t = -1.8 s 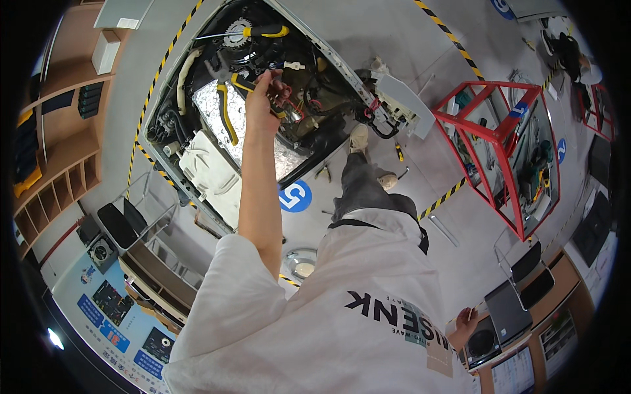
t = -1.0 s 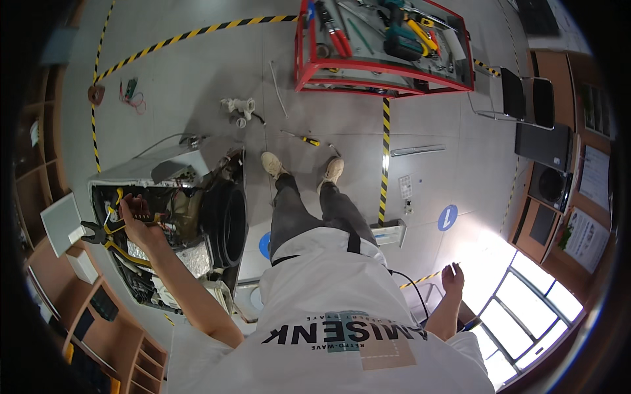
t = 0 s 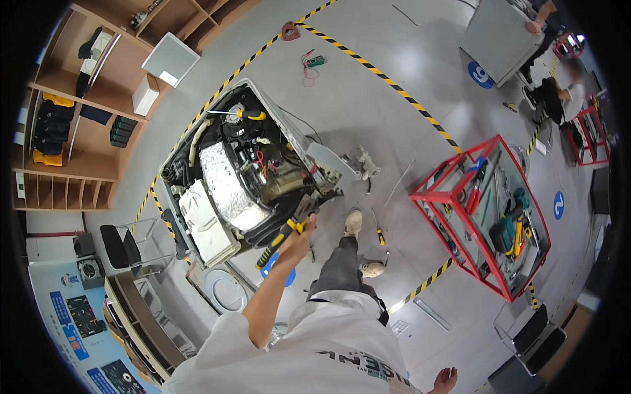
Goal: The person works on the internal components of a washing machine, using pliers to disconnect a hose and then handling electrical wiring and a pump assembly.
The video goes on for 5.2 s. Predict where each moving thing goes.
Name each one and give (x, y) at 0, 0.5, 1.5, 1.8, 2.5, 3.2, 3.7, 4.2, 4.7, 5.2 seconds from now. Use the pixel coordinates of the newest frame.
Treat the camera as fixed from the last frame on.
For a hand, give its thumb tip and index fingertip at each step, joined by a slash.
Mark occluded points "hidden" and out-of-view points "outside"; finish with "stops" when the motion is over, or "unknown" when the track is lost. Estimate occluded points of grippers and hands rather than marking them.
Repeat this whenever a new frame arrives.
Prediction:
yellow-and-black pliers: (293, 223) (273, 188) (307, 206) (339, 236) (341, 231) (400, 240) (432, 258) (440, 293) (429, 304) (426, 295)
left hand: (314, 217)/(311, 227) (303, 181)/(302, 193) (338, 203)/(330, 218) (366, 234)/(354, 247) (364, 230)/(354, 240) (411, 243)/(385, 253) (434, 261)/(413, 267) (430, 295)/(417, 302) (416, 309)/(411, 313) (412, 300)/(407, 305)
right hand: (455, 370)/(454, 368) (477, 362)/(474, 362) outside outside outside/(339, 392) (297, 377)/(297, 372) (290, 371)/(290, 366) (320, 371)/(318, 367) (370, 352)/(363, 351) (370, 343)/(367, 342)

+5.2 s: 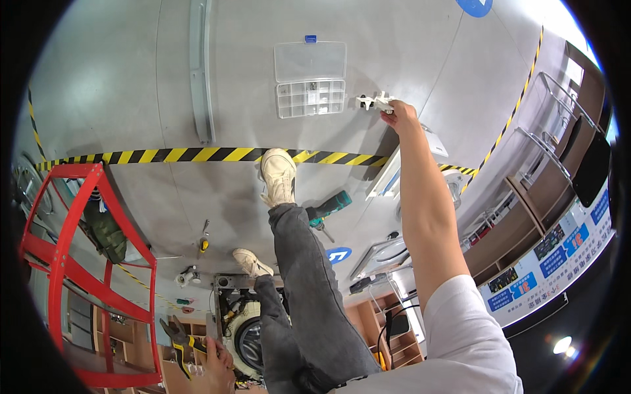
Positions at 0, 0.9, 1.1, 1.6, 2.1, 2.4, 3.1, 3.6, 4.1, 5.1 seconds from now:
yellow-and-black pliers: (183, 343) outside outside outside outside outside outside outside (270, 392) outside
white plastic pump assembly with black end: (375, 102) outside hidden outside outside outside outside outside outside outside
left hand: (205, 340)/(216, 347) outside outside outside outside outside outside outside outside outside
right hand: (388, 99)/(387, 100) outside unknown

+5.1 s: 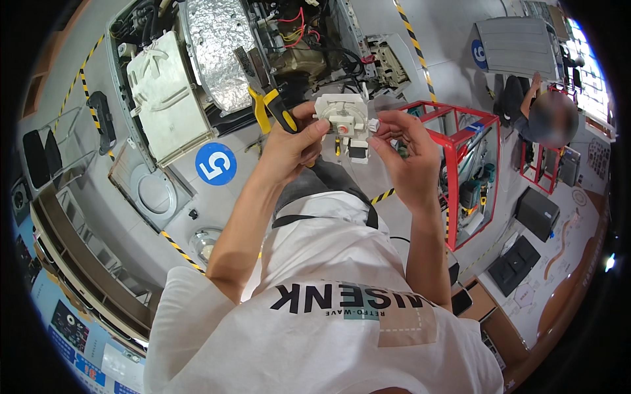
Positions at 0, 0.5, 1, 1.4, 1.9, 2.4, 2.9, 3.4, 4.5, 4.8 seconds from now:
yellow-and-black pliers: (263, 93) (248, 100) (252, 103) (252, 99) (244, 99) (258, 61) (283, 12) (289, 0) (307, 6) (307, 5)
white plastic pump assembly with black end: (347, 122) (341, 146) (344, 140) (347, 132) (333, 115) (327, 71) (332, 21) (328, 18) (335, 25) (335, 24)
left hand: (325, 120)/(331, 111) (317, 133)/(323, 121) (305, 117)/(312, 136) (313, 119)/(314, 130) (306, 116)/(303, 123) (320, 77)/(314, 76) (327, 22)/(324, 24) (327, 18)/(318, 22) (324, 25)/(323, 31) (323, 23)/(324, 29)
right hand: (370, 141)/(379, 119) (373, 152)/(379, 136) (373, 138)/(374, 122) (374, 121)/(370, 111) (356, 145)/(348, 136) (347, 113)/(354, 101) (357, 133)/(359, 124) (356, 133)/(355, 128) (356, 131)/(353, 128) (366, 110)/(364, 106)

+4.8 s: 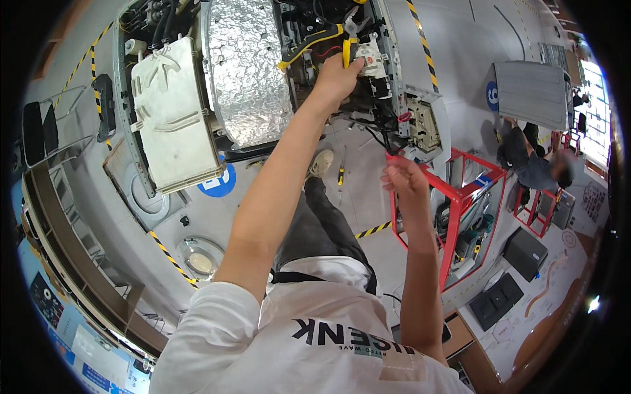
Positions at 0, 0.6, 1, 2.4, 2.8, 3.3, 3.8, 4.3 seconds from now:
yellow-and-black pliers: (346, 34) (341, 35) hidden (344, 45) (350, 44) (354, 45) (360, 39) (354, 43)
white plastic pump assembly with black end: (373, 63) (370, 66) hidden (372, 77) (377, 80) (380, 82) stops
right hand: (390, 170)/(388, 163) (372, 124)/(380, 103) (376, 126)/(379, 111) (373, 137)/(376, 114) (375, 139)/(376, 117) (377, 145)/(379, 129) (375, 146)/(377, 129) (372, 148)/(372, 129)

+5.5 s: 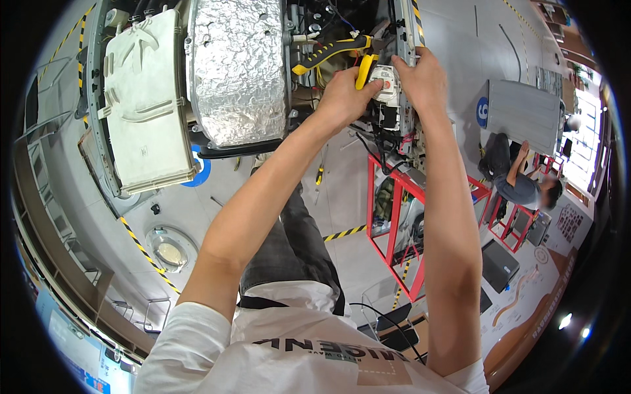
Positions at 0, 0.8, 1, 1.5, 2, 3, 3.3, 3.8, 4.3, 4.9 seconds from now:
yellow-and-black pliers: (372, 48) (369, 42) (326, 22) (198, 31) (193, 36) stops
white plastic pump assembly with black end: (387, 93) (388, 94) (380, 92) (380, 91) (378, 90) hidden hidden hidden hidden (365, 71)
screwdriver with thick yellow-and-black handle: hidden outside outside outside outside (325, 18) (474, 191) (451, 228) (453, 221) (453, 221)
left hand: (381, 84)/(369, 86) (373, 75)/(355, 87) (324, 76)/(308, 84) (199, 59)/(186, 74) outside (347, 0)/outside (484, 195)/(486, 187) (446, 238)/(446, 230) (475, 228)/(477, 218) (220, 226)/(226, 220)
right hand: (395, 59)/(414, 55) (396, 61)/(409, 61) (396, 62)/(410, 62) (394, 62)/(409, 62) (390, 62)/(405, 63) (358, 39)/(357, 36) (356, 30)/(356, 29) (365, 41)/(368, 39) (320, 49)/(330, 47) (375, 61)/(392, 49)

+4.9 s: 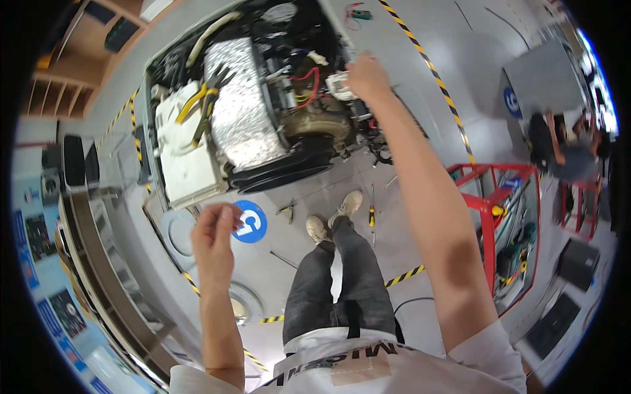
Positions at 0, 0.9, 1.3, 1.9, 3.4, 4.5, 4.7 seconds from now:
white plastic pump assembly with black end: (341, 87) hidden hidden (347, 96) (354, 97) stops
screwdriver with slim yellow-and-black handle: (372, 213) (371, 211) (374, 224) (315, 310) (280, 77) stops
L-shaped metal socket wrench: (374, 237) (374, 237) (375, 238) (371, 292) hidden hidden hidden
left hand: (227, 210)/(236, 210) (374, 221)/(364, 218) (375, 231)/(370, 230) (321, 313)/(314, 299) (290, 92)/(278, 89) stops
right hand: (347, 76)/(359, 62) (433, 296)/(435, 295) (428, 286)/(430, 283) (379, 286)/(374, 291) (364, 83)/(379, 61) stops

